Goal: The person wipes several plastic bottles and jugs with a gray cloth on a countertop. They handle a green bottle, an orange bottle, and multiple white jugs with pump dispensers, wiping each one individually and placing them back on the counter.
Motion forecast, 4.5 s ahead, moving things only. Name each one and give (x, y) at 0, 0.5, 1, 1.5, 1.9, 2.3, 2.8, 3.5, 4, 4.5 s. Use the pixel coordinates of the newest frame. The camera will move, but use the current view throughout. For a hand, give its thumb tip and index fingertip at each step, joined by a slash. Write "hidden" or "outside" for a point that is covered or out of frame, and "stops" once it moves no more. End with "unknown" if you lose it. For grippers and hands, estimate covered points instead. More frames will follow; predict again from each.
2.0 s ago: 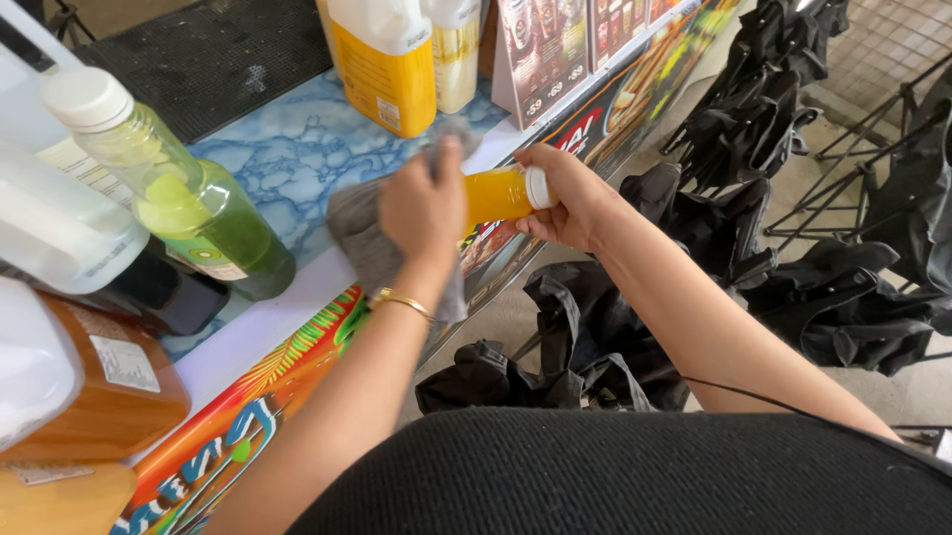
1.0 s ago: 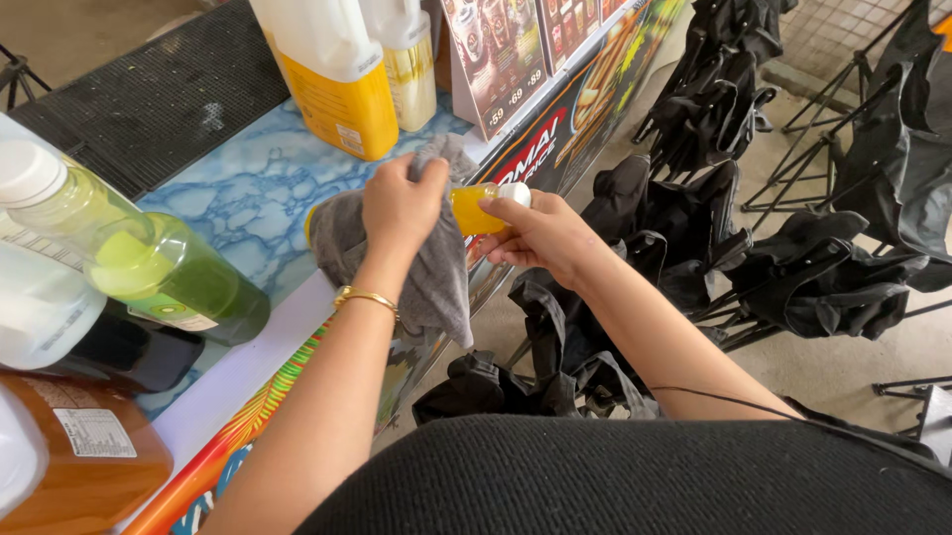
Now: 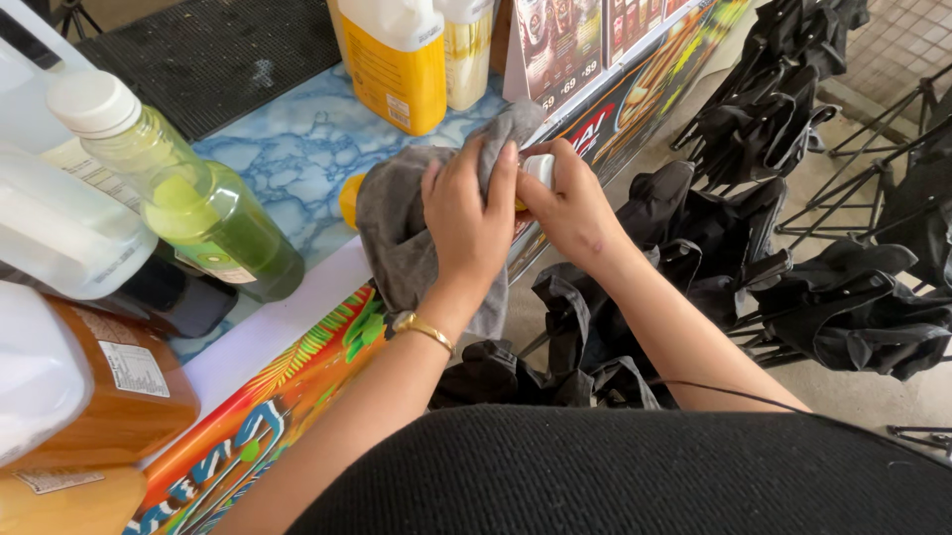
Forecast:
gray cloth: (416, 223) (432, 312) (405, 166) (429, 250) (398, 285) (442, 334) (406, 317) (417, 273) (440, 182) (423, 139)
orange syrup bottle with white cap: (439, 190) (443, 178) (442, 183) (466, 200) (413, 179) (336, 169) (294, 169) (280, 134) stops
left hand: (512, 155)/(498, 140) (432, 279)/(424, 295) (490, 154)/(471, 136) (420, 144)/(404, 149) (335, 248)/(325, 238) (407, 293)/(420, 304) (376, 263)/(383, 281) (362, 189)/(387, 197) (417, 162)/(378, 140) (390, 75)/(360, 59)
right hand: (516, 173)/(526, 163) (526, 139)/(532, 163) (511, 153)/(510, 173) (521, 203)/(516, 181) (473, 137)/(488, 109) (278, 90)/(286, 21) (193, 92)/(190, 15) (440, 214)/(439, 230) (452, 202)/(462, 147) (439, 155)/(429, 112)

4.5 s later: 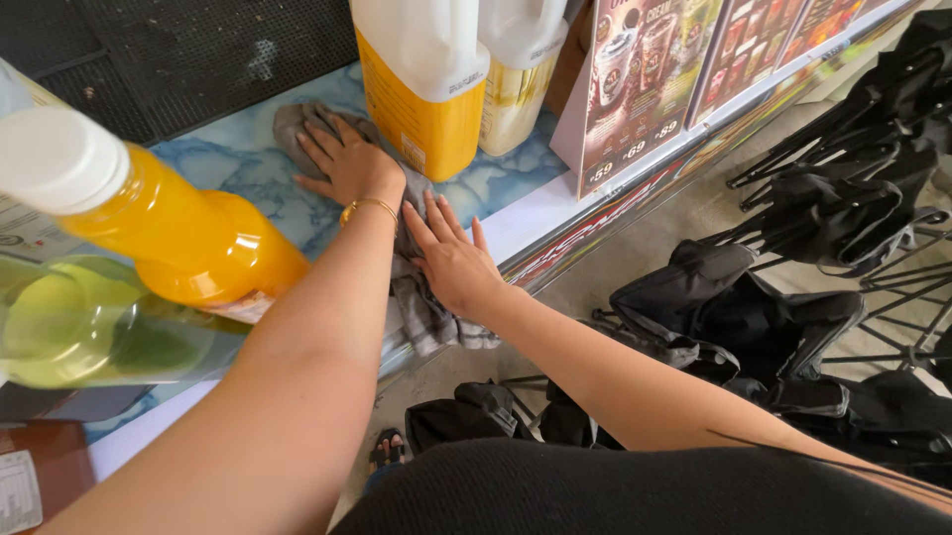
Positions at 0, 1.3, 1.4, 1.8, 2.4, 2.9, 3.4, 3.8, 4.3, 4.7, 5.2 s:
gray cloth: (402, 230) (504, 311) (521, 308) (519, 335) (366, 497) outside outside outside outside outside outside
white pump jug with yellow label: (424, 82) (424, 82) (424, 82) (424, 82) (424, 82) (424, 82) (424, 82) (424, 82) (371, 127) (363, 191) (415, 380)
left hand: (367, 136)/(328, 110) (494, 245)/(471, 208) (514, 234)/(496, 196) (513, 266)/(505, 222) (330, 455)/(322, 400) outside outside outside outside/(242, 526) outside outside
right hand: (417, 263)/(408, 206) (561, 343)/(519, 299) (570, 335)/(532, 289) (558, 364)/(524, 323) (412, 531)/(366, 515) (360, 502)/(369, 481) outside (393, 350)/(402, 305) (374, 72)/(408, 47) (336, 102)/(347, 135) (478, 328)/(451, 343)

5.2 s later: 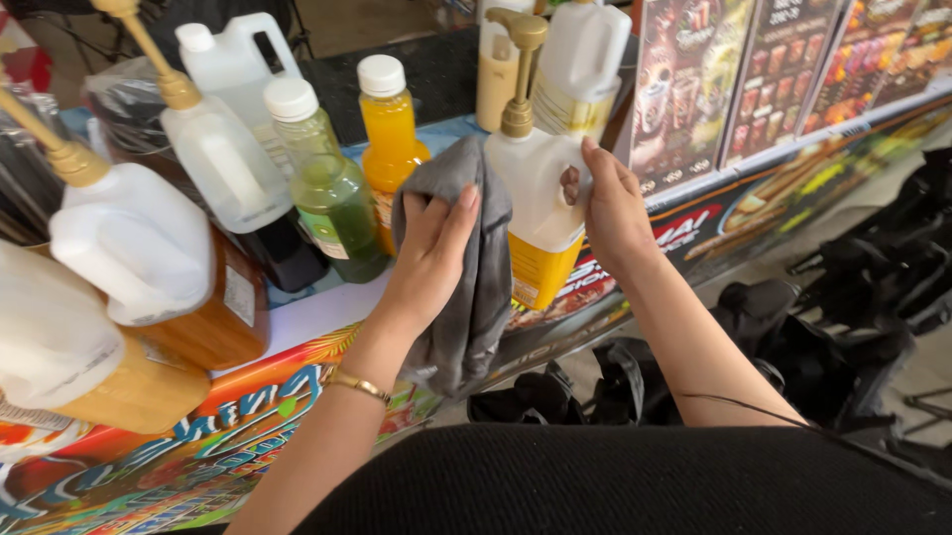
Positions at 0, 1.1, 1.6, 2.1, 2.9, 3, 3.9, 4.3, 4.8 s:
gray cloth: (469, 267) (517, 262) (508, 247) (495, 254) (493, 226) (504, 233) (532, 234) (546, 249) (553, 248)
white pump jug with yellow label: (535, 208) (557, 221) (560, 234) (536, 202) (551, 216) (555, 217) (601, 206) (616, 214) (607, 215)
left hand: (470, 200)/(475, 216) (535, 178)/(529, 178) (558, 172)/(558, 161) (546, 247)/(553, 210) (544, 202)/(529, 163) (542, 203)/(531, 168) (601, 221)/(588, 185) (612, 145)/(595, 148) (583, 136)/(578, 134)
right hand: (591, 146)/(571, 163) (595, 171)/(585, 209) (614, 162)/(551, 183) (624, 157)/(527, 165) (581, 172)/(558, 191) (584, 160)/(566, 189) (660, 190)/(644, 209) (656, 180)/(651, 205) (638, 152)/(636, 172)

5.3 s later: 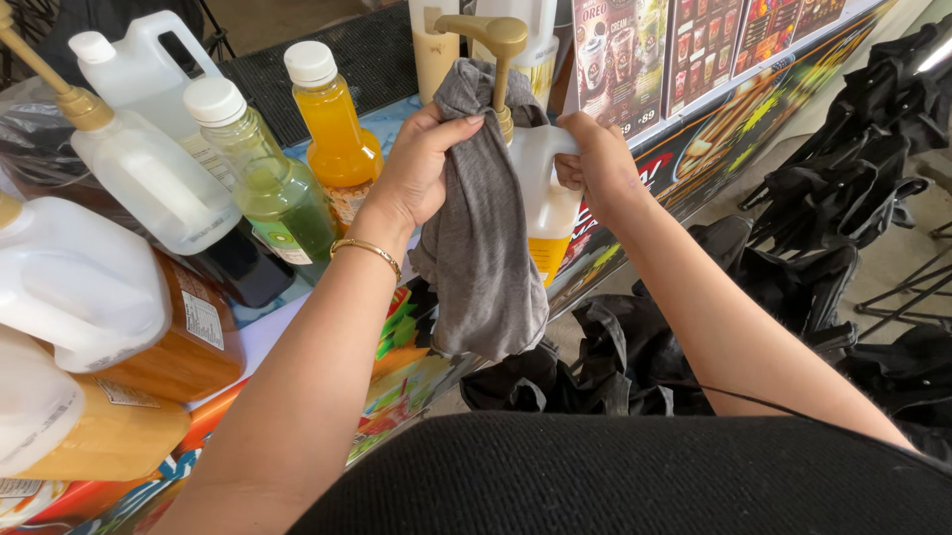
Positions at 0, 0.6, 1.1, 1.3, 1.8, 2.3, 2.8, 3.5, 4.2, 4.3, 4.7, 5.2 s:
gray cloth: (479, 230) (463, 246) (450, 211) (445, 208) (449, 213) (436, 188) (436, 194) (426, 202) (389, 223) (387, 224) (372, 200) (375, 107)
white pump jug with yellow label: (538, 193) (507, 202) (507, 190) (507, 183) (504, 174) (495, 180) (492, 189) (489, 193) (440, 200) (438, 202) (425, 208) (413, 215)
left hand: (476, 118)/(488, 107) (472, 104)/(480, 115) (452, 88)/(467, 79) (462, 80)/(479, 64) (476, 63)/(488, 65) (437, 43)/(434, 77) (452, 36)/(434, 82) (448, 75)/(441, 81) (383, 51)/(396, 73) (397, 65)/(402, 90) (375, 77)/(392, 86) (396, 111)/(399, 99)
right hand: (564, 117)/(573, 138) (539, 132)/(536, 174) (543, 119)/(544, 157) (544, 105)/(554, 138) (536, 83)/(545, 108) (524, 93)/(525, 121) (517, 106)/(521, 132) (518, 109)/(515, 135) (434, 107)/(419, 155) (432, 113)/(417, 157) (399, 168)/(395, 197) (360, 199)/(374, 219)

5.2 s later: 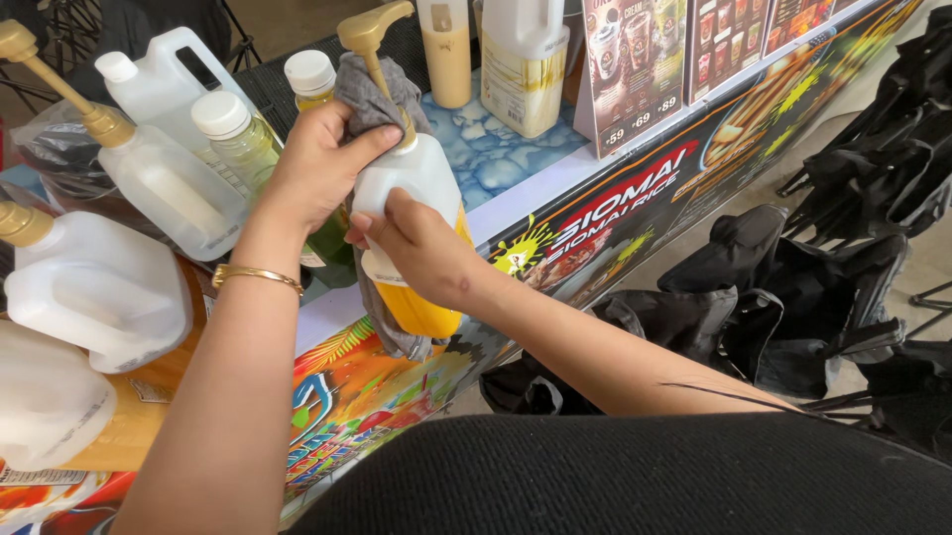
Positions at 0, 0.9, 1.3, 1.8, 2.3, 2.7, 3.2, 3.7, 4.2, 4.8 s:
gray cloth: (372, 126) (349, 112) (393, 100) (375, 211) (413, 255) (417, 273) (380, 239) (432, 220) (389, 251) (385, 221)
white pump jug with yellow label: (412, 230) (407, 232) (410, 226) (420, 225) (466, 217) (465, 221) (470, 237) (508, 231) (481, 223) (447, 233)
left hand: (392, 129)/(397, 116) (356, 125)/(371, 130) (387, 113)/(386, 115) (374, 123)/(389, 110) (431, 123)/(442, 132) (392, 128)/(404, 162) (335, 133)/(347, 91) (372, 57)/(370, 41) (367, 170)/(369, 143) (408, 190)/(407, 171)
right hand: (359, 217)/(375, 235) (347, 227)/(369, 238) (350, 227)/(373, 233) (377, 218)/(393, 242) (490, 144)/(511, 203) (512, 127)/(515, 183) (511, 151)/(527, 202) (514, 158)/(532, 212) (552, 131)/(541, 172) (436, 195)/(449, 210)

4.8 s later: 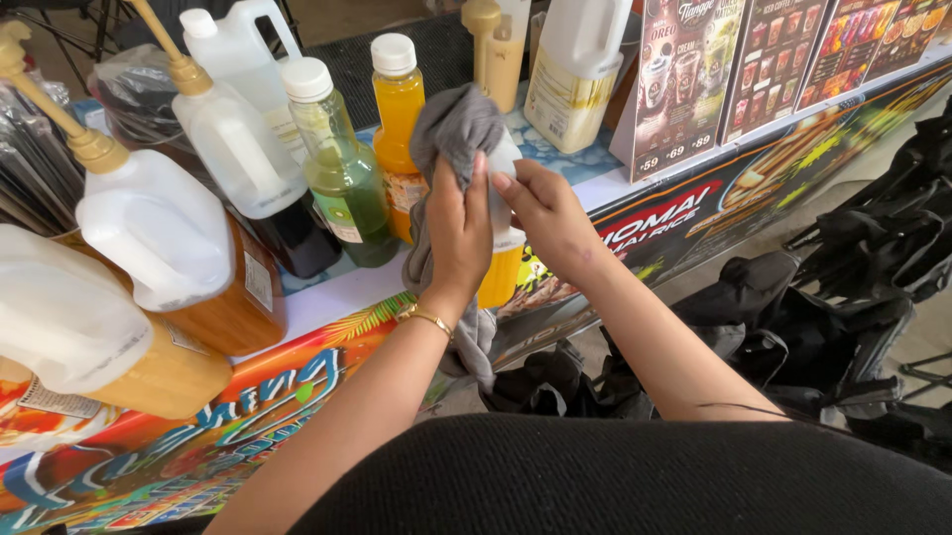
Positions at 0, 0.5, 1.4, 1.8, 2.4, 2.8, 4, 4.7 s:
gray cloth: (449, 193) (431, 228) (472, 227) (500, 225) (497, 237) (498, 215) (511, 235) (485, 265)
white pump jug with yellow label: (498, 215) (472, 189) (541, 169) (545, 161) (536, 152) (535, 160) (539, 169) (522, 173)
left hand: (479, 165)/(476, 149) (462, 231)/(453, 208) (464, 61)/(474, 59) (519, 175)/(494, 147) (512, 172)/(492, 163) (531, 185)/(520, 147) (519, 168)/(517, 137) (460, 175)/(455, 165)
right hand: (496, 177)/(502, 195) (457, 181)/(472, 184) (555, 153)/(571, 102) (544, 144)/(571, 97) (533, 140)/(561, 94) (561, 96)/(568, 111) (541, 93)/(530, 74) (533, 98)/(524, 83)

